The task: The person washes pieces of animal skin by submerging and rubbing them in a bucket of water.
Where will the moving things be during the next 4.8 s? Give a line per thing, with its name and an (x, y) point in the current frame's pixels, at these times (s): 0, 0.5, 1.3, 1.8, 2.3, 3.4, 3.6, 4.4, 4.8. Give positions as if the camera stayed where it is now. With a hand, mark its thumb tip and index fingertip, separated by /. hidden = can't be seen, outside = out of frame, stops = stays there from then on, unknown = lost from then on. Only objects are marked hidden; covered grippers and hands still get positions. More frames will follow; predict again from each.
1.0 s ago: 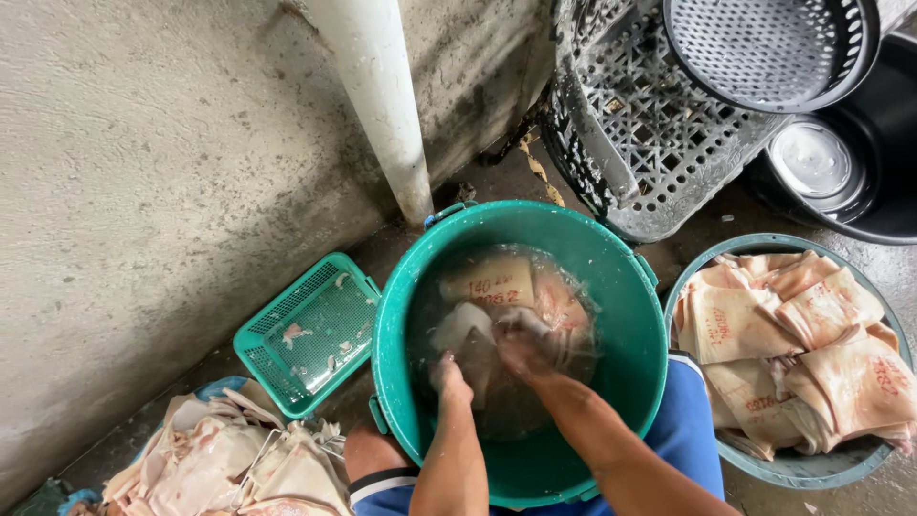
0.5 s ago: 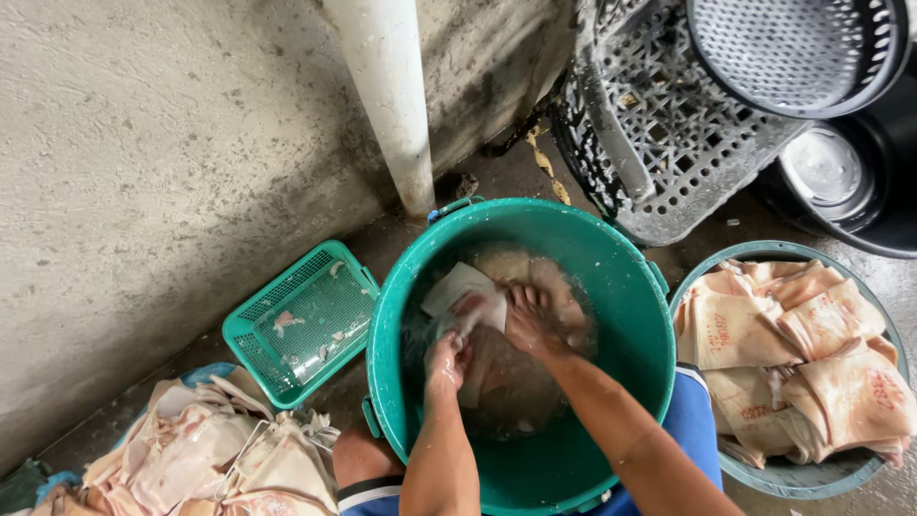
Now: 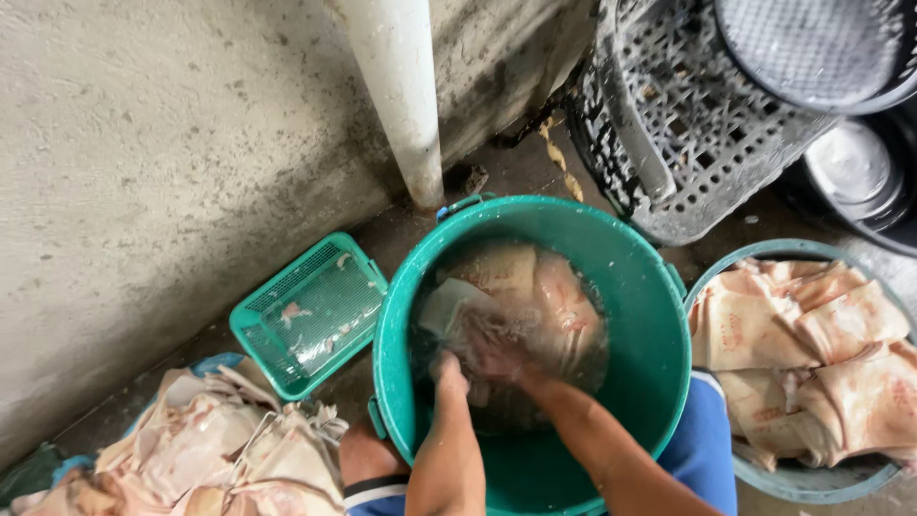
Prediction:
bunch of pale pink animal skin pieces: (461, 318) (465, 319) (485, 334) (504, 314) (522, 273) (538, 307) (527, 318) (484, 313) (526, 311)
left hand: (446, 348)/(451, 352) (459, 351)/(457, 344) (456, 344)/(456, 354) (465, 341)/(477, 333) (468, 296)/(472, 285) (472, 306)/(474, 306) (464, 314)/(468, 315) (468, 322)/(459, 321) (503, 348)/(496, 325)
right hand: (478, 353)/(475, 322) (482, 328)/(482, 314) (493, 337)/(514, 293) (527, 308)/(538, 285) (558, 272)/(567, 257) (588, 312)/(578, 289) (593, 320)/(578, 281) (508, 304)/(502, 299) (558, 339)/(553, 304)

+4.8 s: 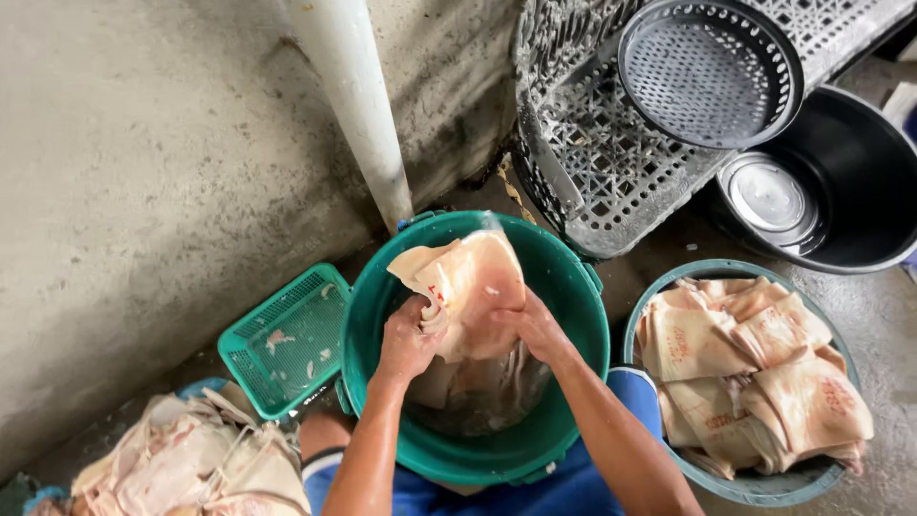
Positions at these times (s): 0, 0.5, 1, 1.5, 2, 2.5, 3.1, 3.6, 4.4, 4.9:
bunch of pale pink animal skin pieces: (464, 291) (485, 314) (461, 326) stops
left hand: (443, 318)/(437, 300) (463, 356)/(461, 340) (446, 371)/(442, 356) (449, 366)/(443, 350) stops
right hand: (493, 315)/(490, 288) (501, 339)/(500, 318) (498, 337)/(498, 323) (504, 334)/(500, 318) stops

